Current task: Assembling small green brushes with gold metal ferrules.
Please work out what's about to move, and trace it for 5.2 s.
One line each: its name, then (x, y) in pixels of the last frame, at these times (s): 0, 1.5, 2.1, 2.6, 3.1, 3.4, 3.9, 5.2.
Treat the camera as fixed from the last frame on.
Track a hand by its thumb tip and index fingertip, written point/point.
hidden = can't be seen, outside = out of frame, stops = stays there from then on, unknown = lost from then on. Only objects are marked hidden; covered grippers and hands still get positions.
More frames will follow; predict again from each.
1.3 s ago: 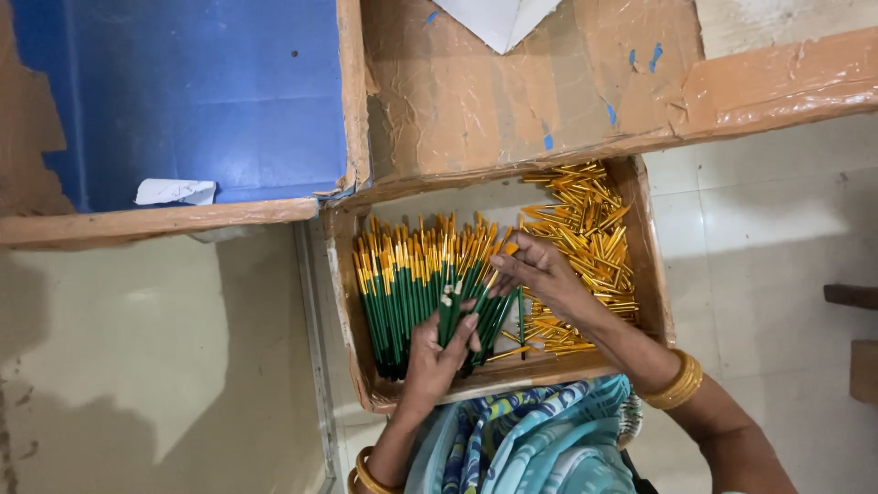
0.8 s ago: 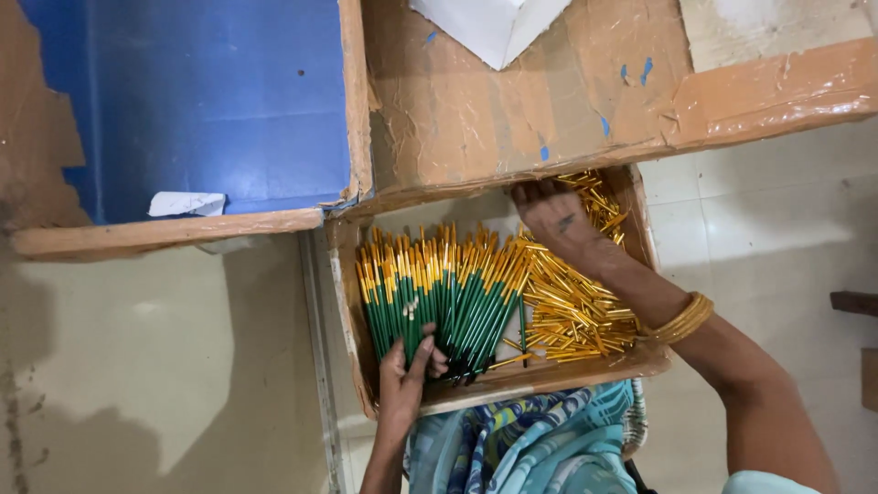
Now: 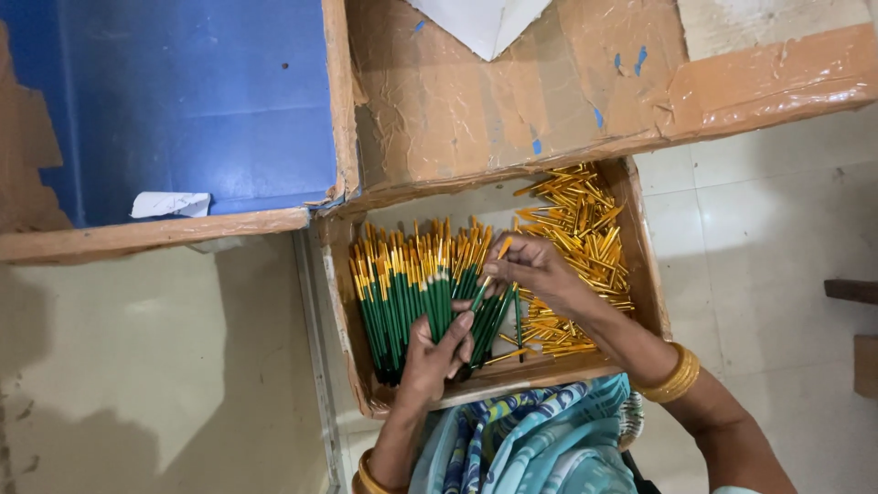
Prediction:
bunch of green brush handles: (440, 307) (453, 306) (453, 305) (452, 320) (407, 321) (429, 307) (460, 305) (455, 306)
gold ferrule with bristles: hidden hidden hidden hidden hidden (547, 203) (522, 258) hidden
left hand: (468, 318)/(476, 308) (478, 320)/(488, 304) (477, 322)/(487, 311) (468, 319)/(470, 307) (423, 331)/(427, 322) (448, 318)/(448, 306) (477, 319)/(492, 308) (472, 316)/(483, 301)
right hand: (493, 266)/(493, 269) (527, 247)/(526, 249) (514, 264)/(513, 263) (495, 287)/(490, 292) (535, 209)/(544, 217) (530, 207)/(533, 197) (518, 260)/(512, 263) (526, 244)/(522, 240)

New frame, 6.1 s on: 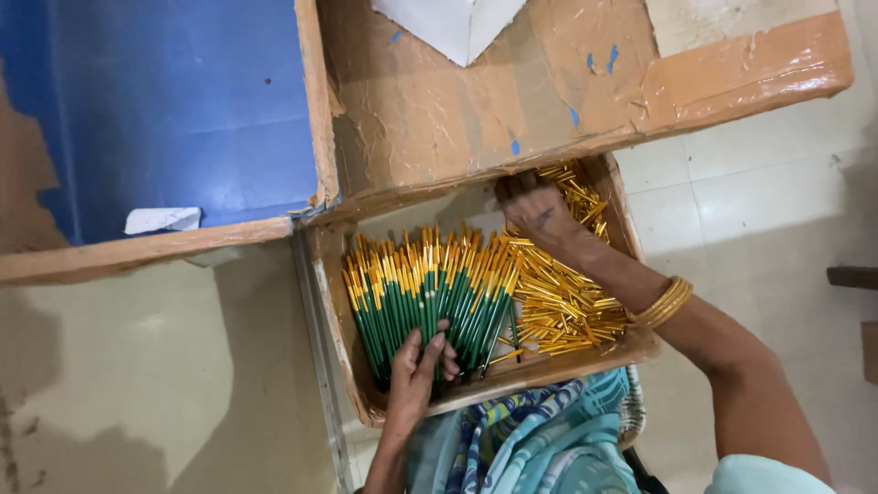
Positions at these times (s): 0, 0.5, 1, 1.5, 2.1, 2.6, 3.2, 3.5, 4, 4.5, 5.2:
bunch of green brush handles: (427, 324) (446, 314) (451, 327) (429, 338) (453, 320) (444, 331) (457, 322) (459, 321) (468, 325) (480, 327) (473, 327)
gold ferrule with bristles: hidden (500, 255) (499, 281) hidden hidden hidden hidden hidden hidden hidden hidden
gold ferrule with bristles: hidden hidden hidden hidden hidden hidden hidden hidden (543, 227) (516, 270) (508, 273)
left hand: (439, 340)/(445, 324) (458, 325)/(471, 310) (467, 334)/(472, 323) (433, 351)/(442, 340) (467, 332)/(482, 317) (451, 337)/(453, 315) (449, 337)/(453, 322) (453, 334)/(455, 319) (462, 329)/(467, 311) (468, 333)/(480, 319) (463, 335)/(473, 320)
right hand: (512, 206)/(510, 198) (499, 255)/(495, 256) (497, 283)/(495, 289) (531, 226)/(532, 221) (512, 262)/(506, 266) (505, 274)/(506, 272) (529, 236)/(530, 224) (532, 253)/(532, 236) (532, 232)/(540, 223) (517, 263)/(509, 268) (509, 264)/(504, 270)

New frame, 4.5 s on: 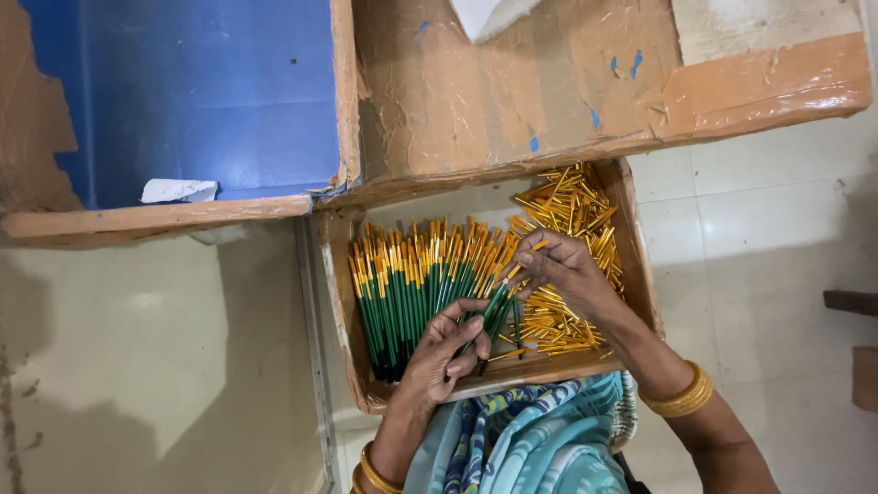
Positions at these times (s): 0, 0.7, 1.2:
bunch of green brush handles: (486, 316) (478, 315) (455, 319)
gold ferrule with bristles: (525, 261) (516, 264) (493, 264)
left hand: (473, 320)/(486, 307) (468, 322)/(479, 308) (464, 310)/(467, 292)
right hand: (527, 254)/(518, 259) (519, 255)/(513, 261) (498, 258)/(491, 265)

